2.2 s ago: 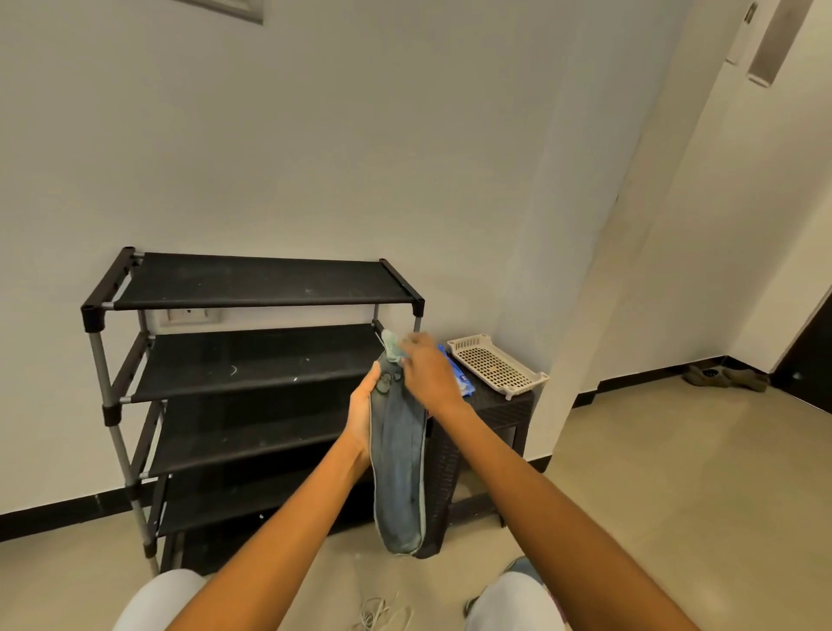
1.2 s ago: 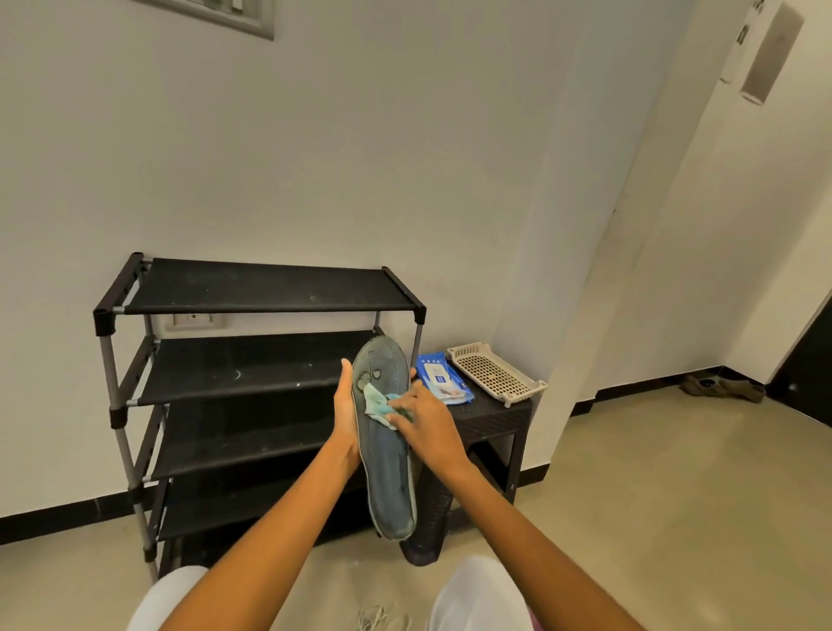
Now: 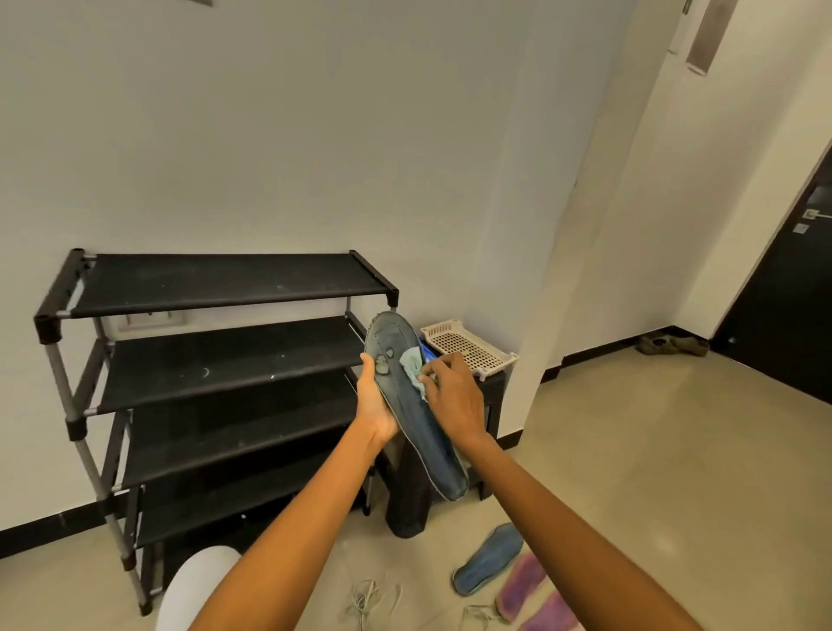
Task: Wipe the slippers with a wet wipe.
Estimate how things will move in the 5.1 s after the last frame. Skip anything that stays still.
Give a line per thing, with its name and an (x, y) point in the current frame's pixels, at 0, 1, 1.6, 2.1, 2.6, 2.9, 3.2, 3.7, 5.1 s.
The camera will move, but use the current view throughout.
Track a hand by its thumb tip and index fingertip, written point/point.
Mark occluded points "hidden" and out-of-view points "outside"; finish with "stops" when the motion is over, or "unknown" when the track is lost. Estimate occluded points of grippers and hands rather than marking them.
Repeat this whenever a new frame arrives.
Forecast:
blue-grey insole with worn holes: (413, 409) (438, 411) (433, 398) (452, 392) (452, 385) (465, 398) (477, 438) (452, 532) (434, 552)
plain blue-grey insole: (487, 559) (487, 559) (487, 559) (487, 559) (487, 559) (487, 559) (487, 559) (487, 559) (501, 530)
light blue wet wipe: (413, 367) (436, 399) (470, 417) (471, 418) (482, 426) (492, 425) (499, 445) (505, 518) (523, 500)
left hand: (370, 351)/(419, 359) (424, 371)/(454, 379) (442, 389)/(470, 399) (454, 387)/(490, 406) (453, 384)/(491, 402) (464, 395)/(503, 415) (483, 428)/(501, 450) (465, 510)/(458, 505) (499, 509)/(494, 502)
right hand: (422, 375)/(423, 375) (443, 404)/(444, 406) (478, 426)/(474, 422) (478, 426)/(477, 425) (491, 433)/(489, 428) (500, 431)/(499, 428) (502, 451)/(499, 447) (505, 525)/(503, 522) (527, 503)/(525, 498)

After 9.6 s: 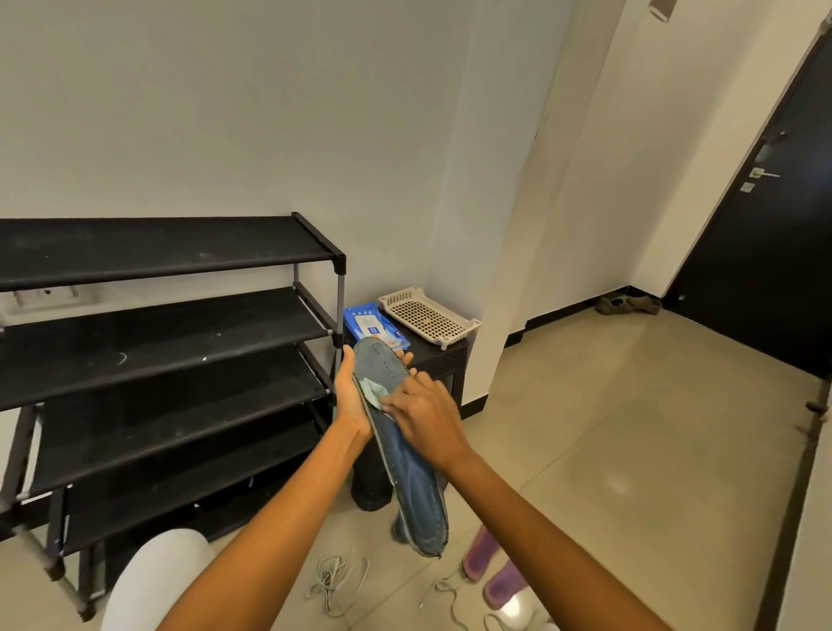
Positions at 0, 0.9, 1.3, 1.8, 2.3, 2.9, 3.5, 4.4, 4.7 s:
plain blue-grey insole: (403, 450) (391, 415) (390, 406) (406, 414) (387, 409) (391, 392) (386, 377) (393, 388) (390, 386)
light blue wet wipe: (373, 393) (376, 377) (377, 378) (401, 367) (398, 378) (393, 381) (401, 381) (423, 354) (385, 389)
left hand: (351, 344)/(396, 350) (355, 356)/(401, 358) (357, 338)/(410, 349) (368, 355)/(418, 362) (344, 349)/(411, 355) (360, 350)/(422, 367) (366, 359)/(419, 369) stops
right hand: (386, 405)/(384, 399) (384, 387)/(382, 383) (387, 388)/(386, 386) (412, 373)/(408, 370) (408, 389)/(405, 384) (403, 391)/(401, 386) (411, 388)/(412, 383) (431, 356)/(430, 353) (396, 405)/(389, 401)

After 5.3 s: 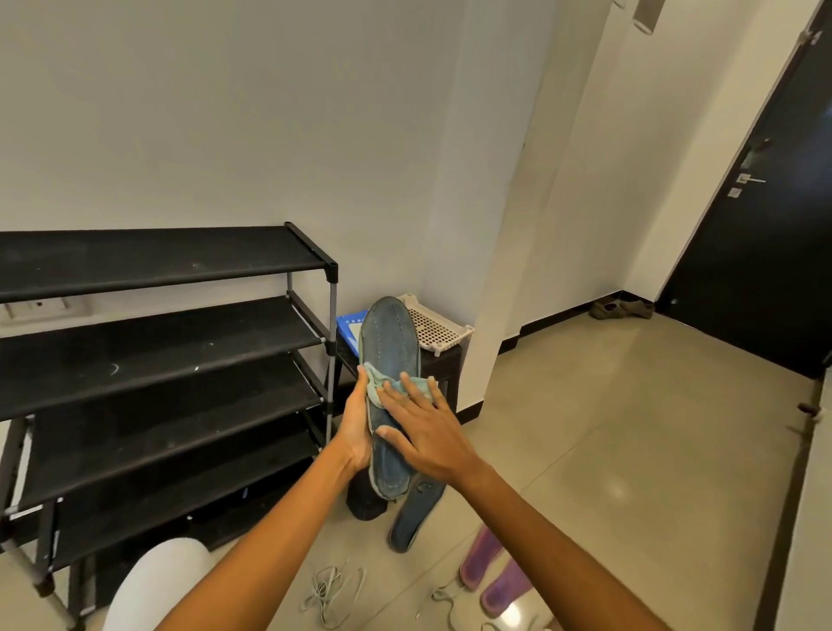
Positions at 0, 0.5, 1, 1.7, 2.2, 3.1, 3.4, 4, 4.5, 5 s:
plain blue-grey insole: (390, 397) (395, 399) (380, 382) (380, 387) (393, 377) (381, 373) (364, 375) (371, 370) (370, 378) (390, 392)
light blue wet wipe: (390, 385) (395, 362) (371, 414) (394, 379) (404, 380) (399, 398) (377, 418) (381, 419) (375, 414) (406, 381)
left hand: (366, 366)/(412, 380) (370, 367)/(414, 377) (358, 353)/(414, 381) (361, 373)/(414, 383) (383, 358)/(422, 377) (370, 364)/(420, 380) (354, 381)/(405, 396) (356, 378)/(410, 393) (363, 376)/(408, 389) (379, 384)/(418, 393)
right hand: (380, 424)/(379, 382) (396, 386)/(393, 358) (394, 439)/(376, 417) (407, 404)/(403, 399) (409, 399)/(410, 396) (404, 420)/(408, 421) (379, 439)/(381, 438) (387, 440)/(388, 440) (377, 442)/(374, 437) (410, 399)/(412, 401)

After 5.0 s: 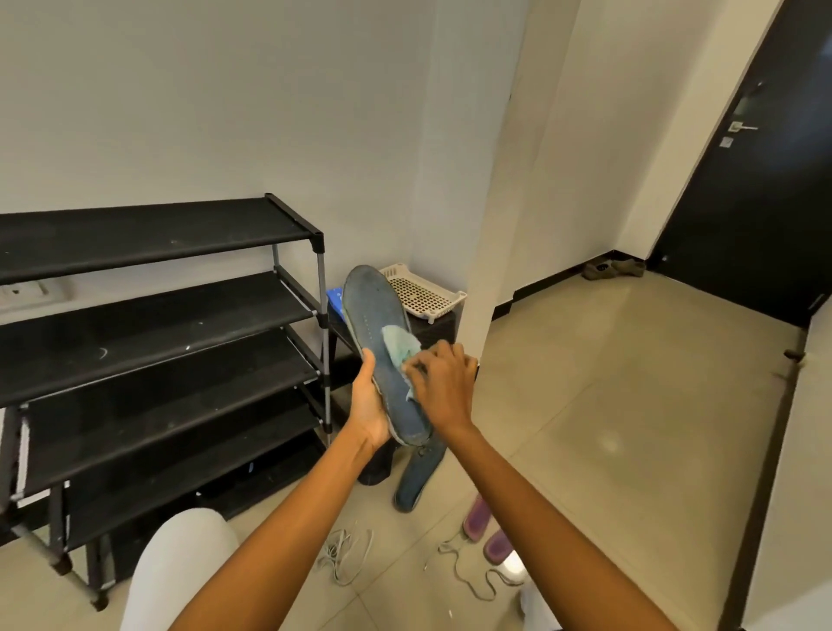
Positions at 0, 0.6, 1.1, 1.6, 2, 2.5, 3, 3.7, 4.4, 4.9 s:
plain blue-grey insole: (385, 358) (382, 364) (390, 367) (402, 389) (402, 392) (395, 387) (403, 380) (402, 382) (389, 366) (387, 354)
light blue wet wipe: (400, 346) (379, 377) (401, 348) (399, 328) (390, 338) (389, 368) (402, 350) (397, 320) (381, 337) (371, 357)
left hand: (373, 351)/(413, 357) (355, 329)/(408, 340) (381, 333)/(414, 342) (371, 319)/(416, 329) (381, 316)/(415, 322) (362, 320)/(404, 328) (381, 342)/(415, 348) (383, 347)/(414, 350) (358, 336)/(400, 342) (360, 321)/(404, 339)
right hand: (406, 364)/(408, 365) (390, 389)/(387, 390) (406, 360)/(405, 356) (404, 342)/(404, 339) (392, 346)/(389, 345) (389, 381)/(388, 374) (407, 347)/(409, 348) (411, 335)/(410, 329) (381, 373)/(385, 341) (396, 377)/(384, 358)

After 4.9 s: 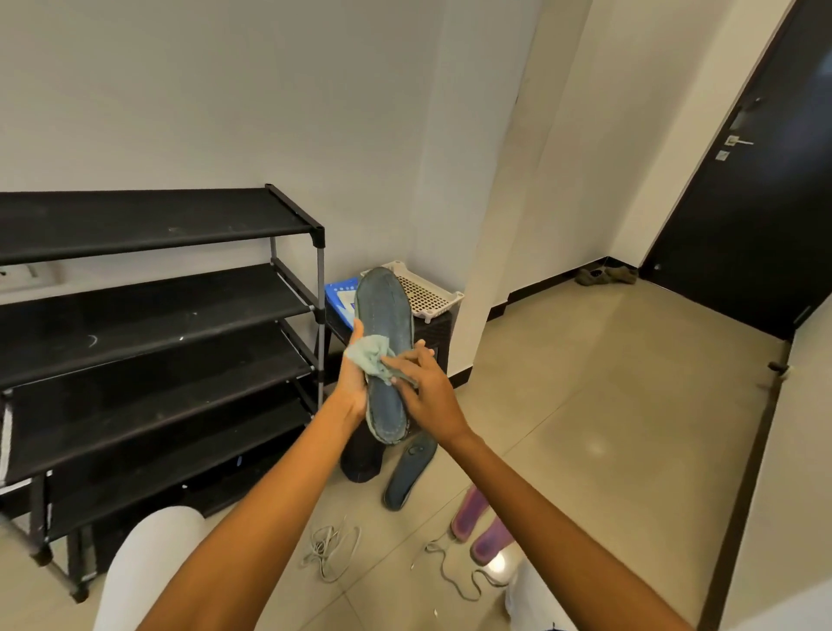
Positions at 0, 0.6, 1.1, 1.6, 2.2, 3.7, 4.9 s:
plain blue-grey insole: (386, 353) (388, 345) (371, 343) (358, 335) (349, 321) (449, 451) (443, 483)
light blue wet wipe: (370, 355) (390, 353) (371, 397) (372, 397) (376, 351) (459, 457) (496, 495)
left hand: (360, 319)/(403, 338) (371, 339)/(408, 344) (350, 341)/(399, 351) (338, 331)/(390, 345) (336, 319)/(385, 325) (435, 456)/(440, 454) (482, 507)/(470, 488)
right hand: (395, 377)/(384, 357) (389, 375)/(392, 351) (370, 401)/(365, 392) (375, 397)/(371, 387) (381, 357)/(379, 351) (463, 462)/(460, 460) (502, 499)/(501, 498)

